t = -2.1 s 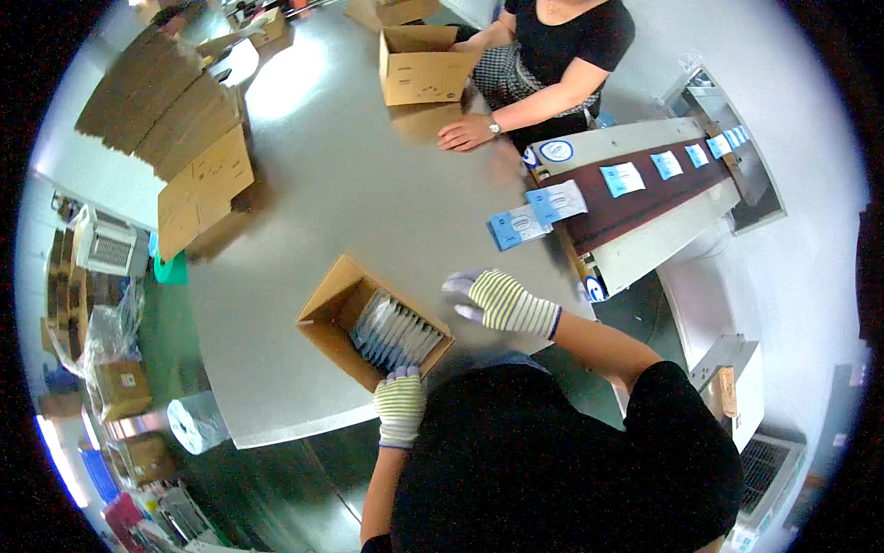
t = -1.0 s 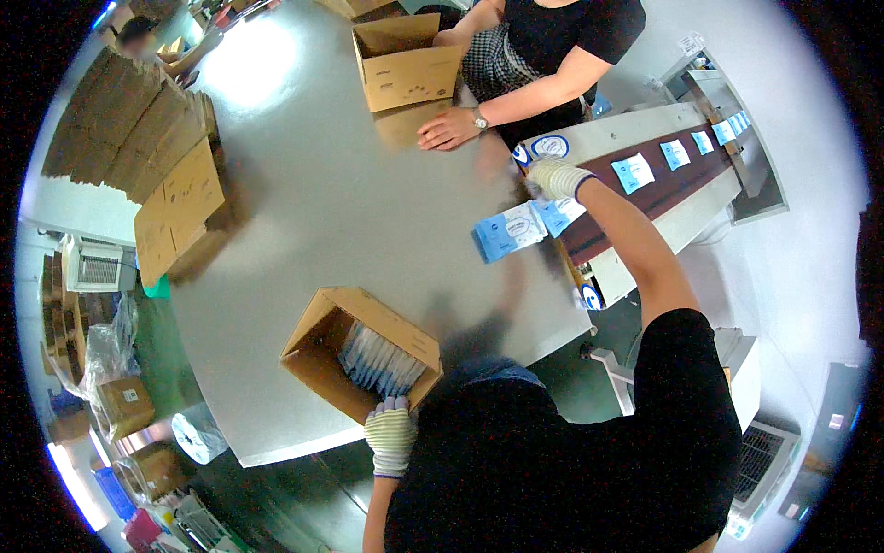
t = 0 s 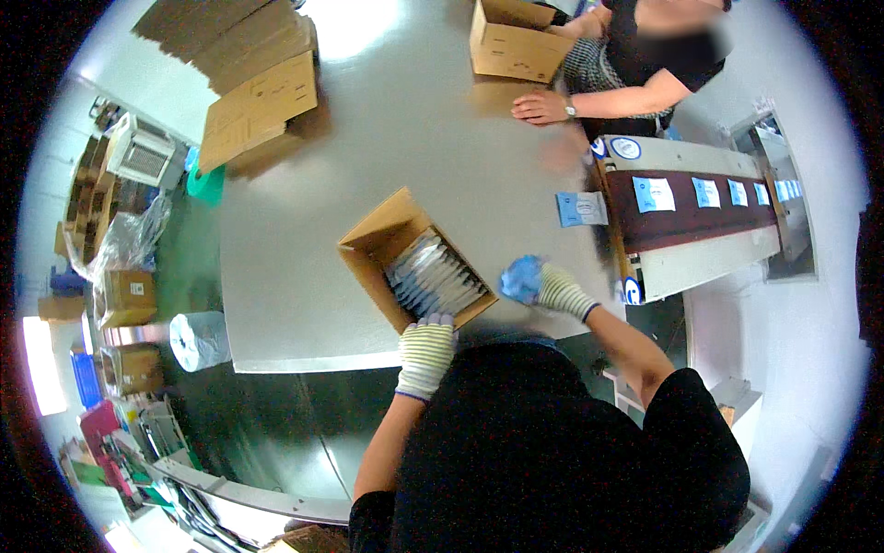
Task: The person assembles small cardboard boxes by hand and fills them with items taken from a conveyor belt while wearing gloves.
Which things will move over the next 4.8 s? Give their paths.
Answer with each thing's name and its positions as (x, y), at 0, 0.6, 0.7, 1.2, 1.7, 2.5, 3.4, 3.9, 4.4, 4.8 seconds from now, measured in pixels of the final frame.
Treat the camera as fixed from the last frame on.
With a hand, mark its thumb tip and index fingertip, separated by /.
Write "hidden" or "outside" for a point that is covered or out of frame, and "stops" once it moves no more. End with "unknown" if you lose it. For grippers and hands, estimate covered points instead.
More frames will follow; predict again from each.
open cardboard box: (417, 265) (402, 276) (387, 271) (381, 126) outside outside hidden hidden hidden hidden
stack of flattened cardboard boxes: (260, 113) (260, 113) (260, 113) (260, 113) (260, 113) (243, 119) (310, 253) (333, 326) (340, 322) (259, 307)
bunch of blue and white packets: (524, 281) (390, 250) (389, 250) hidden hidden hidden hidden hidden hidden hidden
left hand: (454, 333)/(446, 326) (440, 338)/(439, 332) (434, 341)/(432, 333) (356, 290)/(344, 260) (303, 314)/(289, 292) (187, 177)/(194, 177) (287, 349)/(294, 346) (298, 380)/(295, 370) (311, 384)/(298, 376) (278, 386)/(264, 377)
right hand: (522, 299)/(525, 269) (398, 304)/(386, 273) (435, 338)/(433, 306) (395, 161)/(398, 157) (317, 98)/(343, 99) (278, 122)/(300, 120) (411, 246)/(415, 240) (409, 291)/(432, 251) (416, 301)/(416, 289) (318, 265)/(319, 235)

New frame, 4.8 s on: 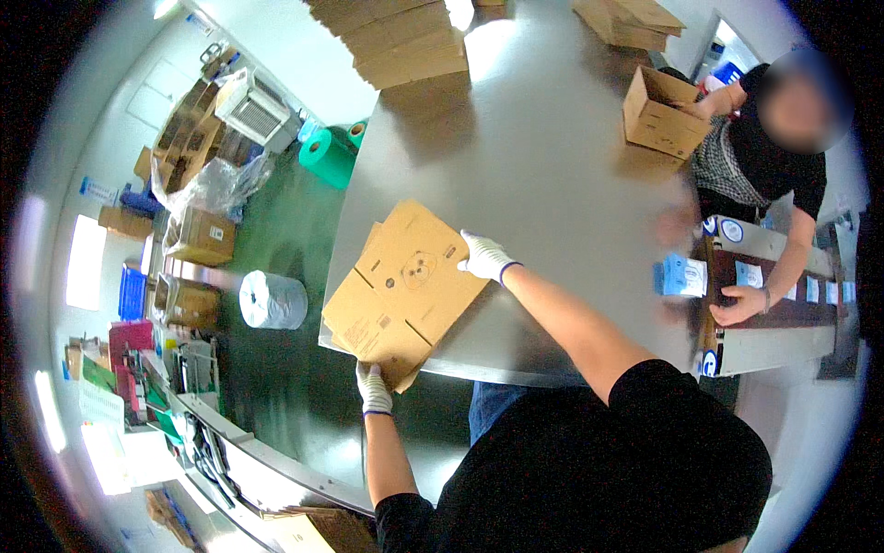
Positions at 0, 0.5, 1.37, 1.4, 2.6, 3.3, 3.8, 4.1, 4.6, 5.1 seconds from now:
small folding cardboard box: hidden (409, 306) (398, 299) (393, 304) (603, 312) (592, 319) (581, 315) (582, 312) (615, 288) (534, 295)
left hand: (375, 365)/(363, 353) (381, 358)/(360, 342) (321, 359)/(323, 355) (320, 359)/(321, 354) (523, 296)/(487, 280) (554, 312)/(499, 284) (524, 308)/(504, 280) (591, 335)/(588, 309) (545, 315)/(545, 300) (514, 356)/(509, 351)
right hand: (462, 267)/(467, 240) (493, 315)/(489, 295) (472, 320)/(472, 305) (473, 319)/(475, 299) (692, 289)/(688, 277) (651, 321)/(641, 296) (593, 312)/(600, 285) (603, 302)/(604, 283) (630, 321)/(643, 289) (575, 301)/(571, 295)

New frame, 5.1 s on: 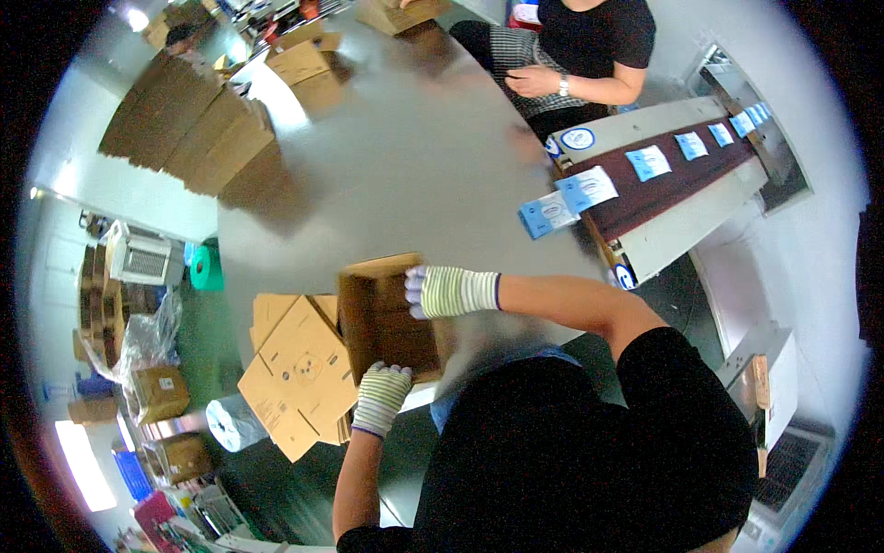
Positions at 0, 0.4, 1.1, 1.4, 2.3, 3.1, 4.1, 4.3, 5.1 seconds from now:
bunch of blue and white packets: (548, 213) (548, 213) (548, 213) (543, 218) (431, 317) (420, 337) stops
bunch of blue and white packets: hidden hidden hidden hidden (548, 213) (548, 213) (548, 213) (546, 211) (499, 306)
left hand: (407, 380)/(402, 378) (423, 374)/(408, 370) (419, 372)/(414, 358) (420, 372)/(416, 359) (450, 370)/(449, 369) (439, 371)/(437, 362) (444, 371)/(434, 357) (442, 370)/(434, 356) (442, 368)/(439, 362)
right hand: (428, 308)/(420, 304) (497, 336)/(493, 317) (560, 189)/(559, 180) (558, 212)/(554, 204) (446, 357)/(421, 345) (483, 312)/(470, 287) (562, 190)/(558, 182) (562, 192)/(554, 181) (505, 328)/(504, 297)

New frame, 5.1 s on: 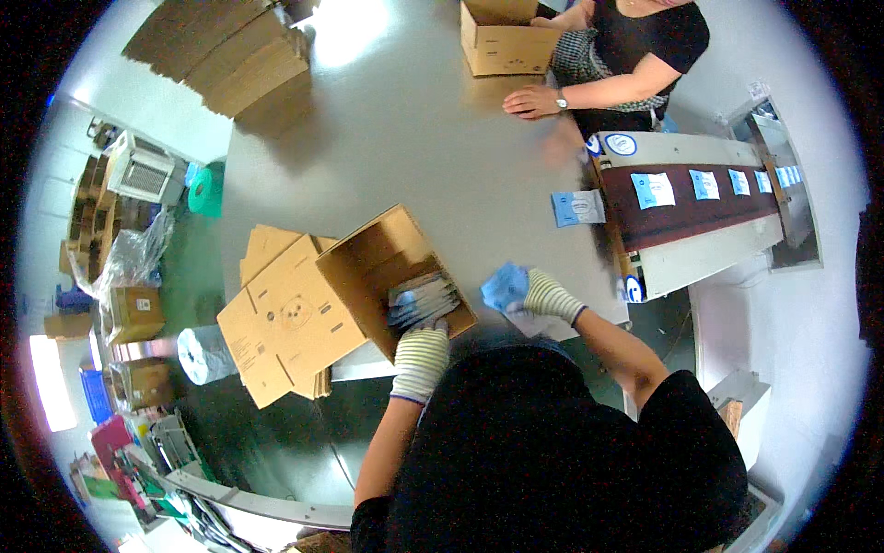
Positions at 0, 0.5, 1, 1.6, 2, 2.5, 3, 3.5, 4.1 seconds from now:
small folding cardboard box: (395, 282) (401, 287) (392, 285) (394, 286) (394, 284) (393, 285) (394, 287) (410, 286) (403, 205)
bunch of blue and white packets: (508, 289) (389, 282) (400, 278) (400, 278) (400, 278) (400, 278) (400, 278) hidden hidden
bunch of blue and white packets: (577, 207) (577, 207) (577, 207) (577, 207) (577, 207) (565, 227) (520, 289) (380, 259) hidden
left hand: (438, 341)/(435, 334) (453, 344)/(448, 329) (444, 340)/(441, 333) (436, 347)/(433, 334) (438, 349)/(434, 337) (437, 354)/(432, 338) (442, 343)/(438, 331) (447, 344)/(445, 334) (378, 322)/(370, 297)
right hand: (509, 312)/(512, 281) (395, 287)/(381, 265) (454, 325)/(438, 291) (589, 205)/(591, 174) (598, 190)/(594, 169) (561, 232)/(560, 225) (522, 309)/(531, 272) (395, 280)/(367, 243) (417, 251)/(402, 230)

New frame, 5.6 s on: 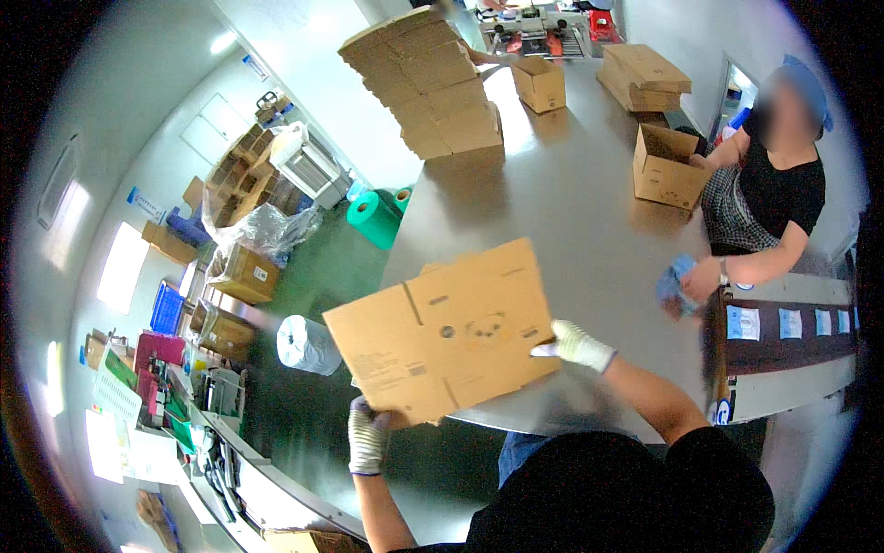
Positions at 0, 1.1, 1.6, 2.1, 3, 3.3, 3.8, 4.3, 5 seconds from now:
small folding cardboard box: (442, 333) (578, 374) (573, 378) (569, 373) (602, 362) (562, 367) (559, 347) stops
left hand: (392, 414)/(381, 401) (539, 381)/(519, 355) (587, 385)/(572, 385) (579, 358)/(580, 346) (518, 382)/(502, 359) (528, 420)/(525, 418) (567, 414)/(553, 412) stops
right hand: (534, 353)/(531, 335) (634, 349)/(638, 338) (620, 385)/(626, 351) (584, 366)/(597, 356) (594, 397)/(600, 371) (581, 403)/(589, 386) (558, 388)/(569, 383) stops

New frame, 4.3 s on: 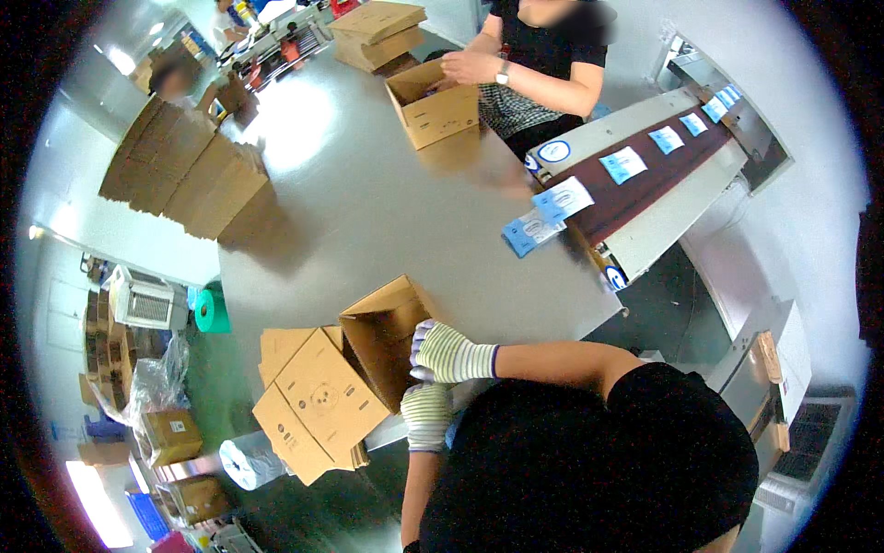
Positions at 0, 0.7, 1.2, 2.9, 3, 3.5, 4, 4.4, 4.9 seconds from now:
bunch of blue and white packets: hidden hidden hidden (531, 225) (531, 225) (531, 225) (531, 225) (528, 232) (501, 304)
left hand: (449, 390)/(443, 392) (444, 391)/(440, 395) (447, 392)/(442, 394) (438, 400)/(424, 399) (436, 399)/(423, 398) (437, 400)/(422, 402) (437, 405)/(425, 403) (438, 405)/(426, 398) (443, 397)/(431, 393)
right hand: (418, 376)/(425, 363) (418, 377)/(425, 365) (417, 378)/(425, 365) (411, 380)/(419, 368) (412, 379)/(419, 369) (429, 335)/(429, 324) (528, 216)/(527, 204) (537, 236)/(537, 225) (521, 323)/(514, 291)

